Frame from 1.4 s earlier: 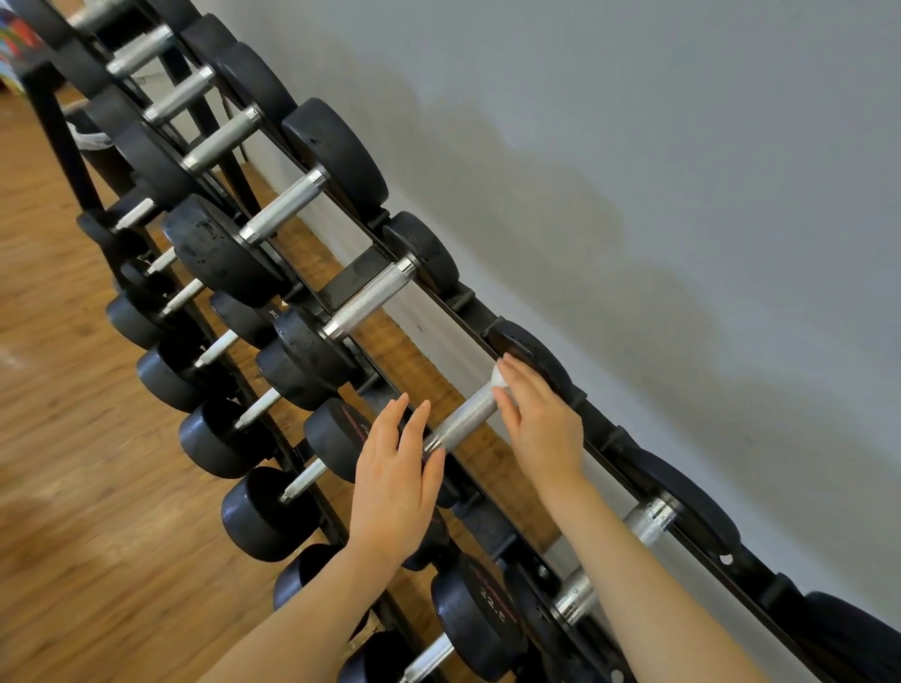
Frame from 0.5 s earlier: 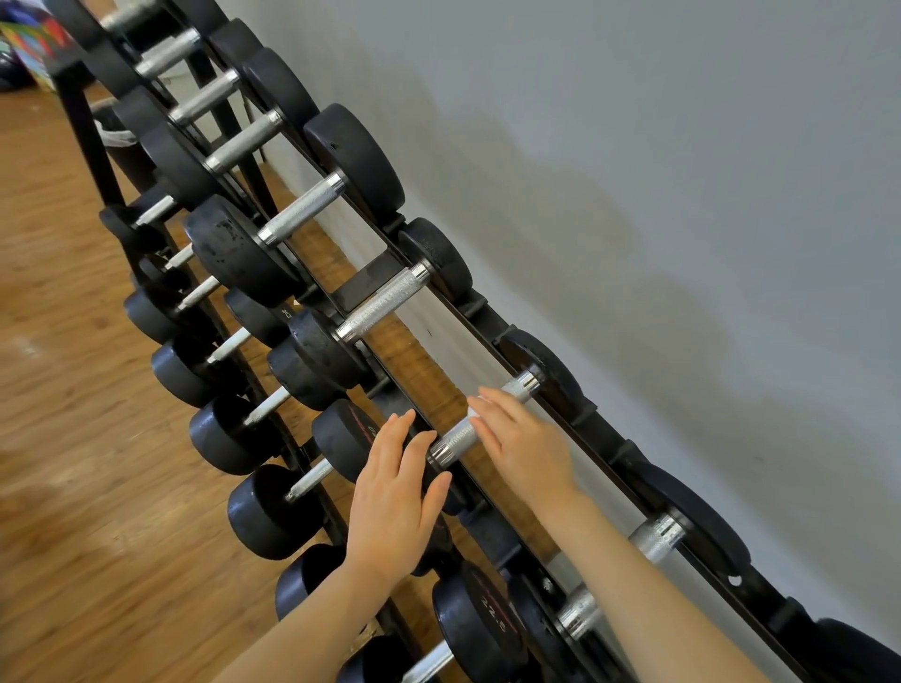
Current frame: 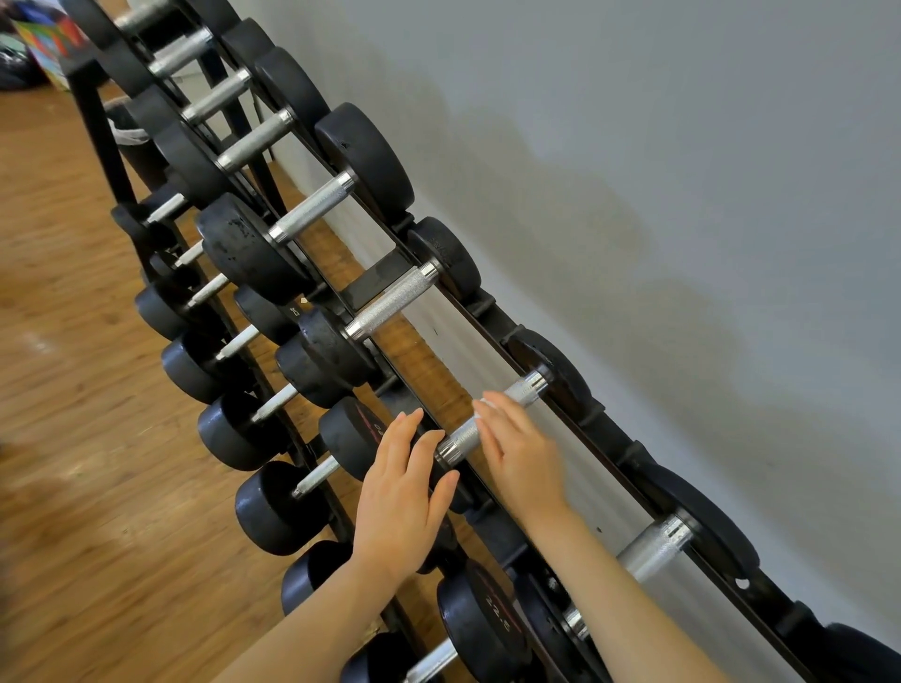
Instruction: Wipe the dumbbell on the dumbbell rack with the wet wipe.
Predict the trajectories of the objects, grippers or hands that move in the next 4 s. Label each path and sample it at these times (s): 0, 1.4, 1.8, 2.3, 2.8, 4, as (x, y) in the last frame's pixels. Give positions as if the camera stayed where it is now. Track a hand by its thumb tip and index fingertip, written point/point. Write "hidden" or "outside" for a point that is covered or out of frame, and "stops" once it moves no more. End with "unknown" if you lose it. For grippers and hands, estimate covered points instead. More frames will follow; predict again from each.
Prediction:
small white wet wipe: (479, 417) (505, 400) (519, 400) (506, 424) (506, 411) (482, 443)
right hand: (480, 423)/(476, 404) (504, 418)/(511, 398) (512, 412)/(517, 395) (500, 426)/(503, 407) (505, 422)/(510, 402) (484, 440)/(485, 426)

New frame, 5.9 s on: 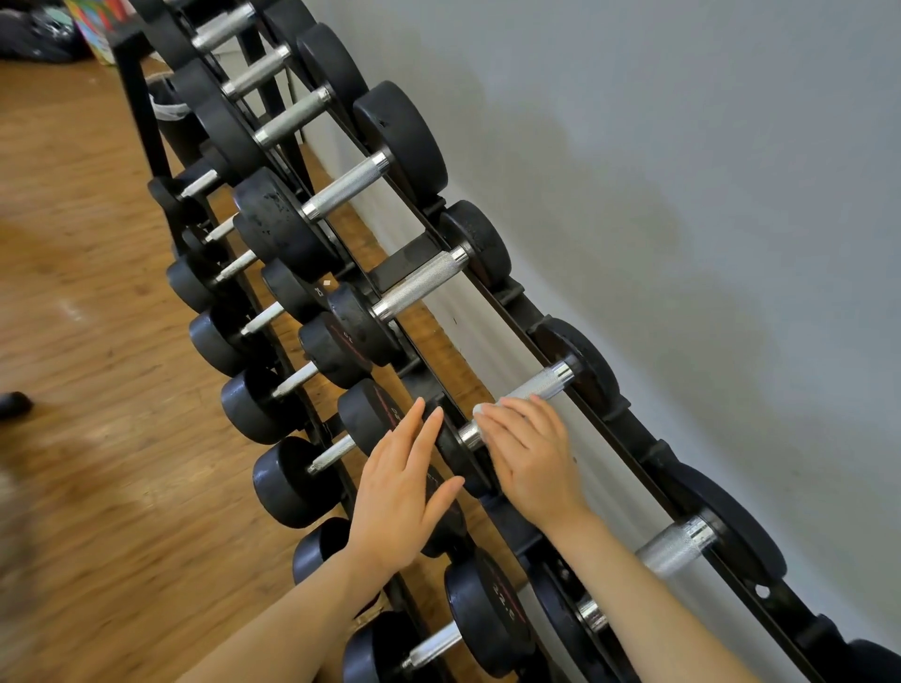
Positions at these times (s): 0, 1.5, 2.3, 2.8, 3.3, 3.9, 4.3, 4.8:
small white wet wipe: (480, 411) (473, 425) (475, 421) (484, 427) (493, 434) (696, 592) (703, 572) (690, 561)
left hand: (461, 475)/(435, 406) (463, 478)/(437, 407) (464, 477)/(439, 407) (463, 473)/(437, 407) (465, 467)/(444, 408) (567, 577)/(561, 501) (626, 633)/(616, 556) (635, 652)/(607, 553)

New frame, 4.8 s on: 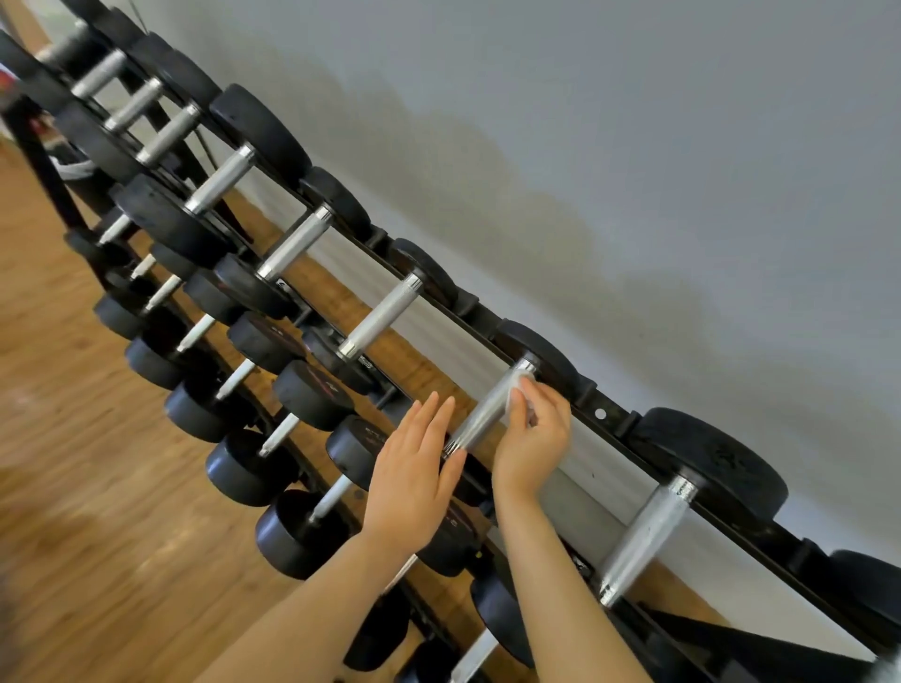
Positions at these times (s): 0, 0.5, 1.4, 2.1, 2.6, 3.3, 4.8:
small white wet wipe: (517, 389) (524, 379) (509, 370) (496, 378) (501, 375) (474, 403) (480, 403)
left hand: (463, 448)/(448, 395) (463, 450)/(448, 400) (461, 448)/(444, 398) (458, 448)/(445, 404) (458, 449)/(449, 416) (457, 449)/(448, 423) (452, 464)/(439, 425)
right hand: (518, 392)/(521, 373) (521, 385)/(527, 369) (503, 402)/(510, 369) (499, 403)/(496, 378) (505, 387)/(503, 372) (481, 425)/(476, 399) (479, 421)/(479, 398)

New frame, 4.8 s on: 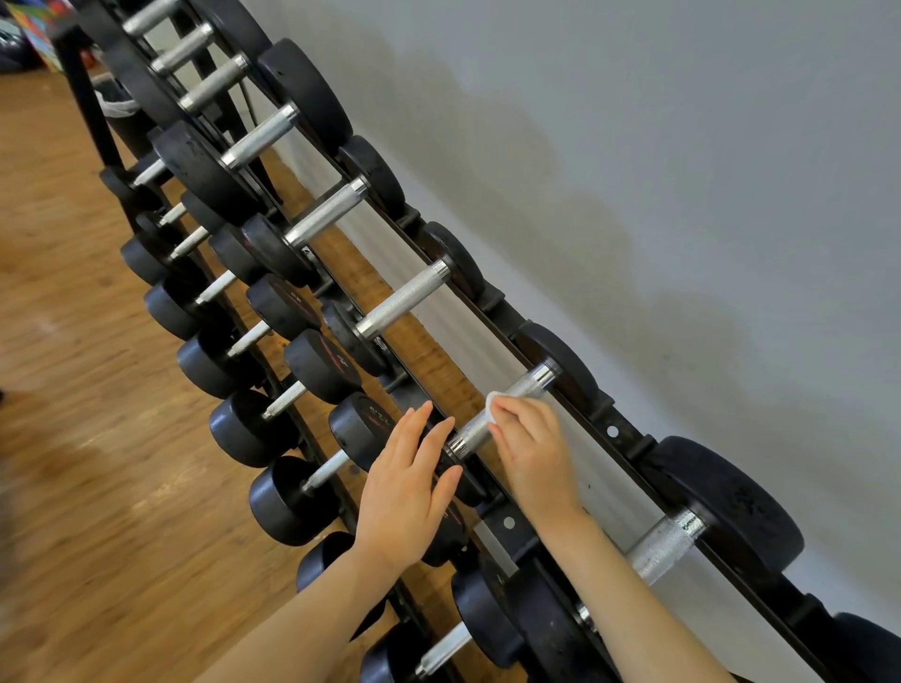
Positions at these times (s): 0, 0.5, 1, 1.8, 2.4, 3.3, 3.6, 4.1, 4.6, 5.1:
small white wet wipe: (493, 404) (516, 388) (511, 402) (522, 401) (528, 403) (510, 421) (491, 417) (492, 398) (475, 419) (478, 409)
right hand: (490, 423)/(493, 398) (511, 408)/(515, 387) (506, 418)/(511, 398) (516, 413)/(519, 394) (523, 411)/(528, 391) (504, 424)/(507, 408) (488, 433)/(488, 412) (499, 420)/(490, 400) (483, 429)/(473, 407) (479, 427)/(473, 407)

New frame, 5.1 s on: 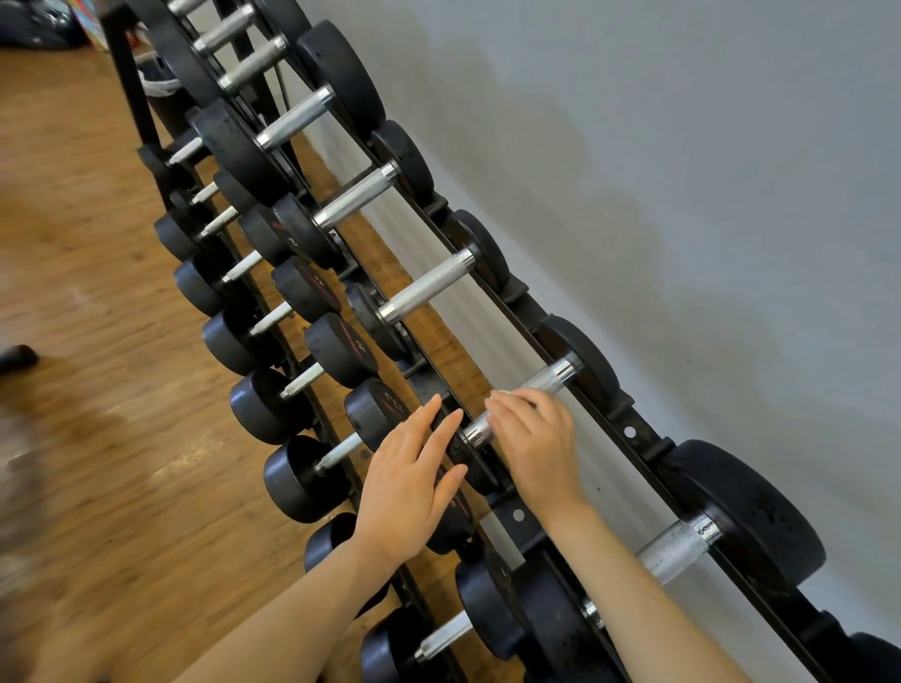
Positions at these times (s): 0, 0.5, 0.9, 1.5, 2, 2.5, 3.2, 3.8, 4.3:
small white wet wipe: (494, 399) (501, 409) (508, 411) (487, 431) (497, 427) (475, 425) (475, 422) (475, 420) (491, 419)
right hand: (495, 417)/(490, 396) (498, 427)/(502, 402) (507, 421)/(506, 408) (487, 441)/(486, 419) (495, 434)/(497, 415) (475, 443)/(470, 417) (478, 437)/(464, 418) (480, 444)/(476, 413) (489, 434)/(493, 410)

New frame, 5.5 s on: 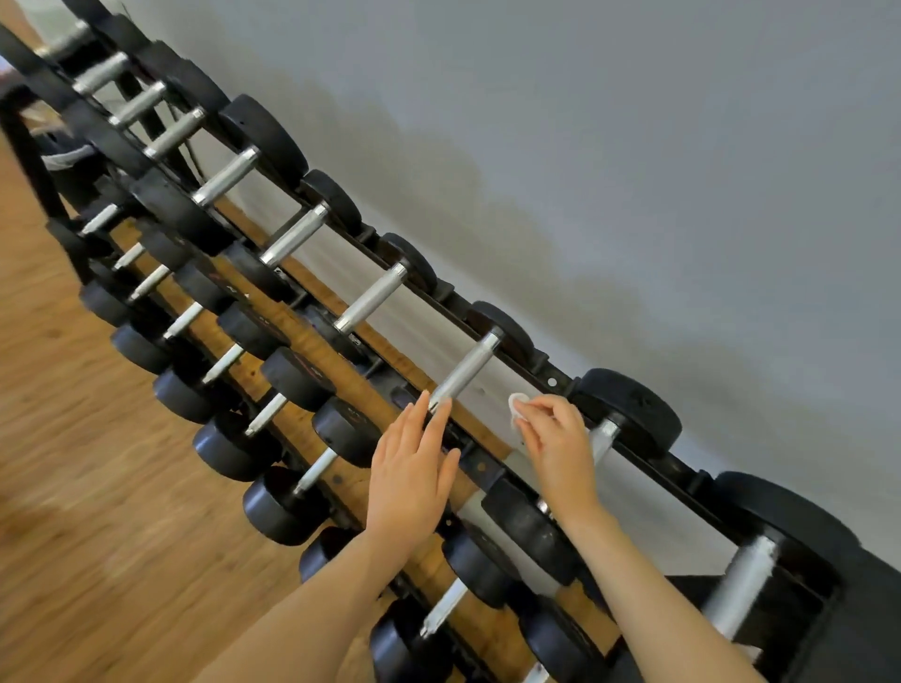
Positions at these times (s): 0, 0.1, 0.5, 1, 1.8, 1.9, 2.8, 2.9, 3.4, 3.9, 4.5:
small white wet wipe: (517, 407) (528, 422) (585, 458) (616, 448) (609, 452) (609, 449) (597, 432) (594, 430) (591, 435) (579, 447) (574, 445)
left hand: (455, 448)/(444, 399) (461, 466)/(452, 415) (514, 498)/(502, 448) (573, 498)/(549, 452) (564, 501)/(542, 454) (564, 503)/(542, 455) (564, 503)/(540, 455) (564, 503)/(540, 455) (565, 504)/(541, 456) (564, 505)/(543, 459) (564, 508)/(543, 466)
right hand: (518, 419)/(513, 409) (527, 436)/(526, 420) (580, 474)/(582, 454) (612, 463)/(615, 442) (602, 461)/(608, 441) (604, 458)/(607, 439) (586, 462)/(596, 425) (586, 468)/(596, 426) (590, 474)/(595, 431) (586, 473)/(577, 444) (581, 475)/(573, 446)

